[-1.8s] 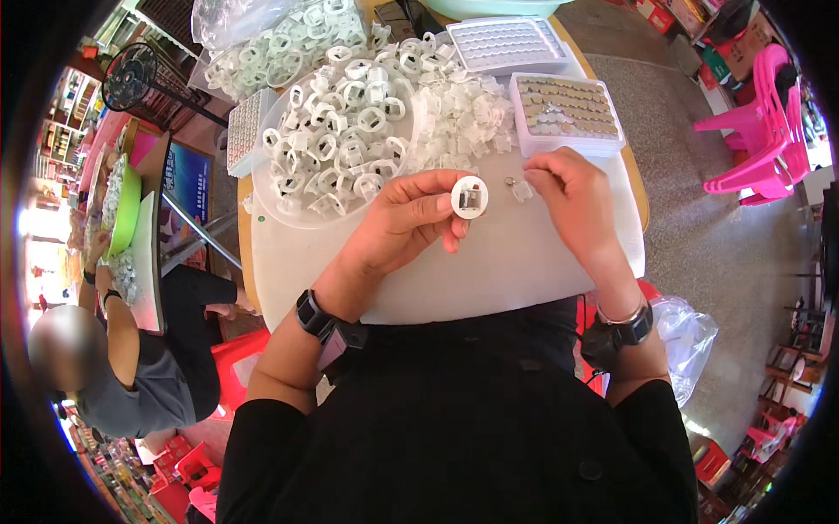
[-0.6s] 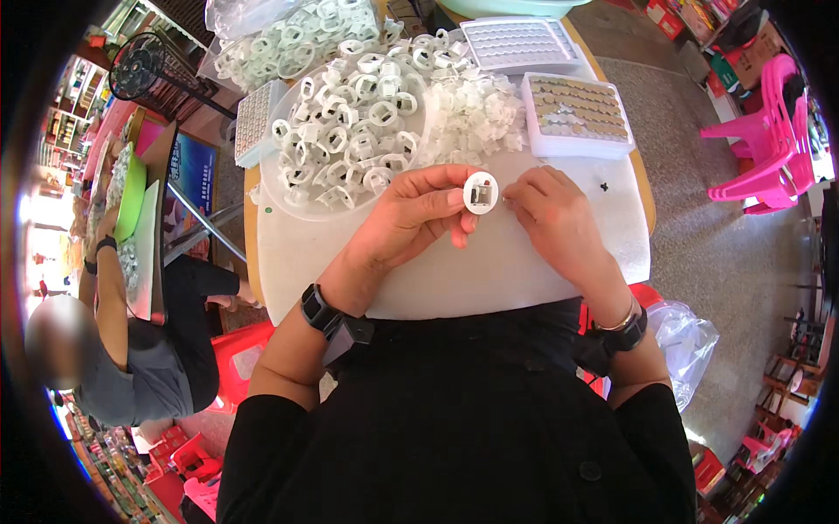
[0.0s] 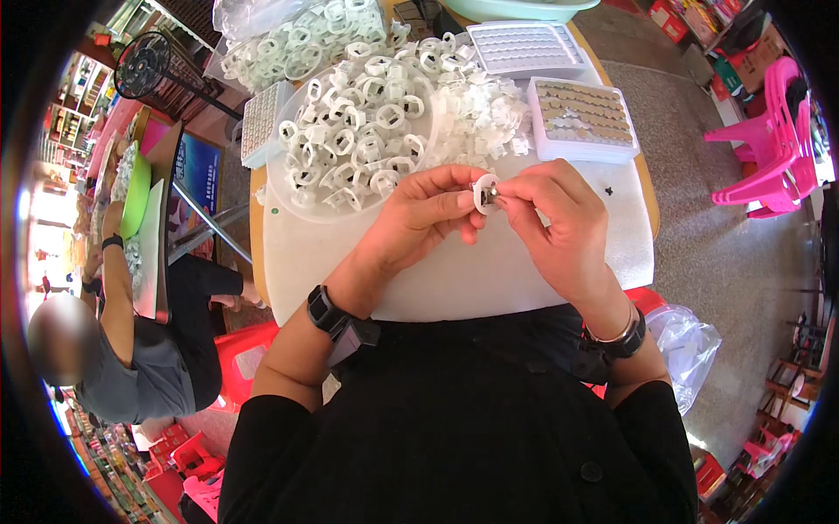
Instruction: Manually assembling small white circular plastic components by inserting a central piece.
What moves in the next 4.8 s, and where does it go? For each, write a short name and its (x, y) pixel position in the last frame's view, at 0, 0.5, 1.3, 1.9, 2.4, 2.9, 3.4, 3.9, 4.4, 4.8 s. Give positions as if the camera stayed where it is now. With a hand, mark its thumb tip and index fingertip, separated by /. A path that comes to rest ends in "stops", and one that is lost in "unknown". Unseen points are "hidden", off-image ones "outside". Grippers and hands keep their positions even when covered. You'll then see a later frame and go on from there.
white circular plastic housing: (486, 194) (488, 201) (484, 226) (485, 204) (479, 200) (488, 197) (488, 193) (488, 191) (476, 187) (480, 193)
left hand: (467, 193)/(488, 179) (474, 203)/(497, 185) (483, 226)/(497, 169) (473, 198)/(492, 182) (478, 199)/(483, 191) (475, 194)/(486, 187) (471, 184)/(486, 186) (469, 184)/(488, 182) (457, 171)/(483, 181) (461, 167)/(488, 186)
right hand: (511, 199)/(512, 190) (508, 201)/(504, 186) (507, 222)/(501, 212) (503, 206)/(495, 184) (502, 205)/(494, 184) (497, 211)/(503, 184) (495, 211)/(500, 185) (530, 197)/(530, 168) (551, 196)/(546, 179) (547, 199)/(547, 188)

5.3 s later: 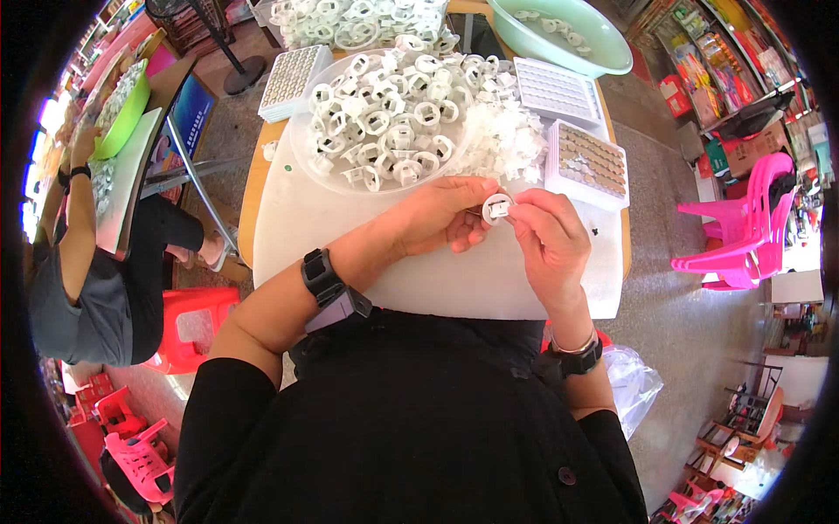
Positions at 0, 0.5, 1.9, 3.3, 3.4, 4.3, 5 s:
left hand: (488, 180)/(504, 202) (489, 191)/(508, 197) (490, 196)/(503, 201) (499, 210)/(498, 207) (500, 210)/(497, 207) (499, 213)/(503, 209) (509, 221)/(516, 218)
right hand: (518, 218)/(519, 210) (544, 224)/(545, 211) (521, 225)/(526, 205) (511, 218)/(510, 210) (512, 219)/(509, 212) (531, 202)/(534, 204) (455, 134)/(458, 129)

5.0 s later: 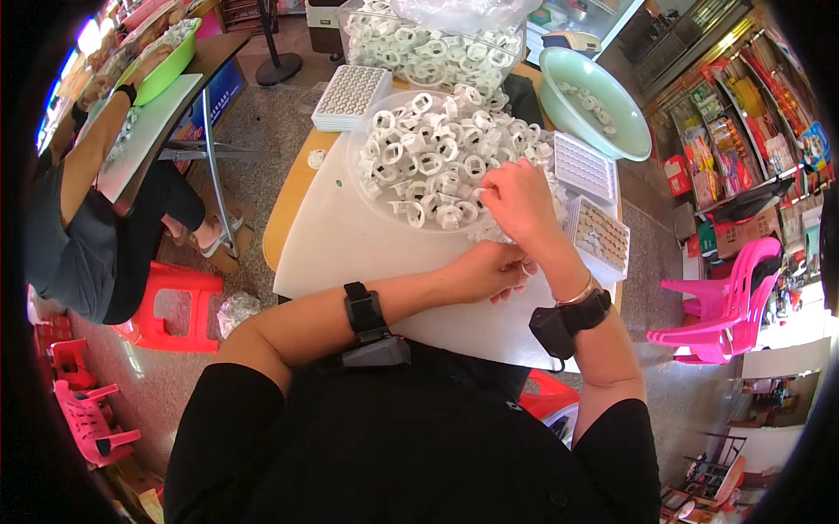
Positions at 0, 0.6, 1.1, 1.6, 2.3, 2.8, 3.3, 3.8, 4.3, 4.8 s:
white circular plastic housing: hidden (530, 253) (529, 261) (524, 262) (530, 271) (530, 266) (529, 268) (532, 277) (529, 262) (526, 265)
silver button battery: hidden hidden hidden hidden hidden (581, 251) (534, 269) (534, 278) hidden hidden
left hand: (525, 276)/(529, 275) (518, 239)/(535, 245) (519, 243)/(537, 249) (518, 243)/(536, 254) (522, 257)/(535, 260) (522, 257)/(535, 260) (522, 256)/(534, 259) (527, 266)/(535, 271) (518, 251)/(530, 257) (517, 254)/(529, 257)
right hand: (492, 189)/(495, 185) (549, 254)/(544, 247) (550, 264)/(547, 253) (537, 276)/(542, 256) (608, 252)/(607, 246) (589, 258)/(589, 254) (541, 276)/(545, 270) (538, 280)/(543, 270) (572, 275)/(572, 268) (579, 267)/(581, 262)

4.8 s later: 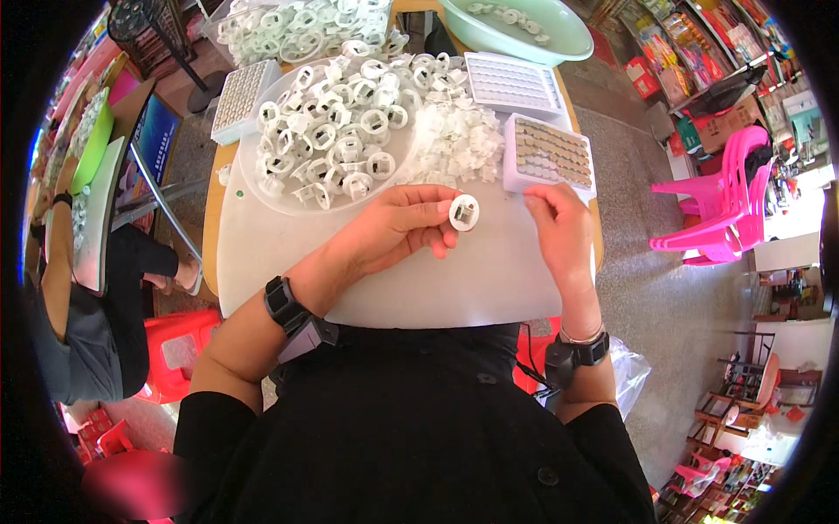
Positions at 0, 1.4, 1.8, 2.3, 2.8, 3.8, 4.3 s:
white circular plastic housing: (463, 212) (467, 215) (470, 218) (468, 224) stops
silver button battery: hidden (501, 217) (487, 215) (470, 223) (473, 231) hidden hidden
left hand: (446, 202)/(467, 201) (450, 205)/(470, 207) (454, 207)/(473, 207) (458, 217)/(472, 216) (462, 224)/(480, 202) stops
right hand: (536, 195)/(537, 190) (510, 219)/(509, 213) (497, 221)/(499, 211) (479, 226)/(485, 219) (483, 230)/(481, 214) (486, 224)/(483, 207) (481, 229)/(474, 218)

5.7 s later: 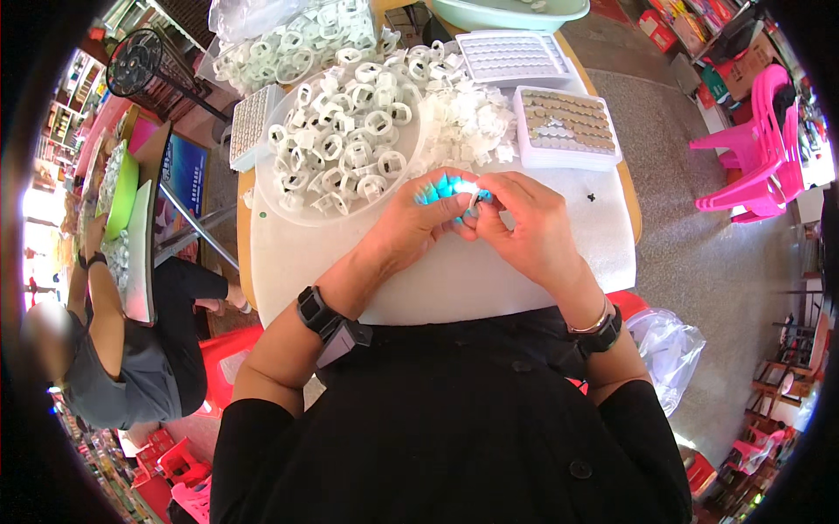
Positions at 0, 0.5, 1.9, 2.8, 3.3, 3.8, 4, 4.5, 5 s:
white circular plastic housing: (469, 193) (474, 195) (465, 177) (482, 188) (487, 195) (490, 198) (490, 198) (491, 202) (486, 191)
small translucent plastic cover: hidden hidden hidden (514, 215) (491, 199) (490, 202) (491, 201) (498, 199) (528, 177)
left hand: (466, 195)/(477, 183) (461, 188)/(475, 181) (444, 183)/(461, 181) (458, 192)/(478, 187) (469, 199)/(489, 195) (474, 203)/(490, 201) (475, 202)/(490, 201) (480, 211)/(492, 207) (471, 196)/(485, 195)
right hand: (491, 207)/(481, 184) (482, 215)/(487, 197) (483, 212)/(480, 195) (530, 218)/(527, 211) (513, 205)/(509, 195) (514, 205)/(507, 197) (515, 206)/(506, 197) (512, 204)/(507, 194) (525, 195)/(521, 200)

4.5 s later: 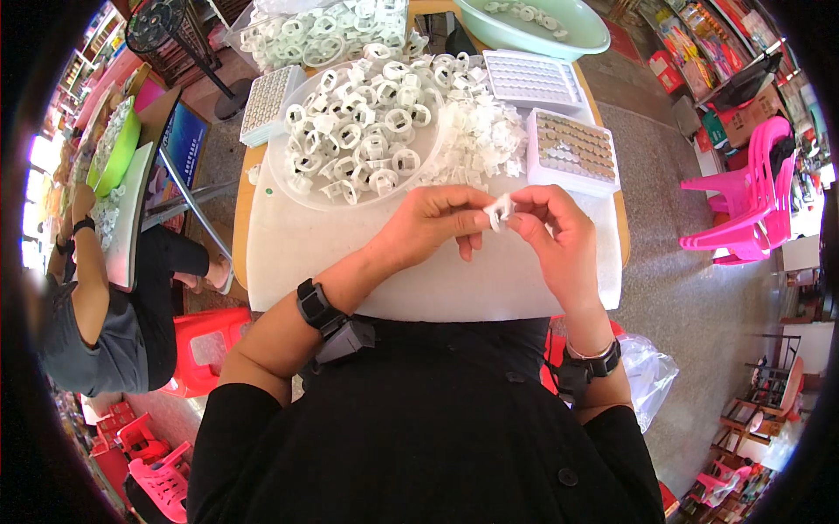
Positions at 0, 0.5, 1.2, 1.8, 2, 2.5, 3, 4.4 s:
white circular plastic housing: (498, 211) (494, 200) (493, 196) (495, 199) (496, 204) (496, 209) (494, 210) (480, 204)
small translucent plastic cover: (506, 208) (534, 192) (514, 250) (512, 239) (514, 234) (499, 212) (496, 213) (481, 206)
left hand: (487, 218)/(497, 216) (480, 203)/(491, 204) (478, 196)/(489, 201) (481, 201)/(491, 203) (481, 204)/(492, 209) (483, 211)/(495, 211) (481, 213)/(494, 212) (474, 210)/(474, 204)
right hand: (518, 215)/(515, 205) (529, 209)/(524, 213) (522, 254)/(531, 254) (523, 250)/(522, 240) (526, 241)/(522, 230) (519, 219)/(515, 208) (516, 219)/(512, 207) (487, 208)/(488, 208)

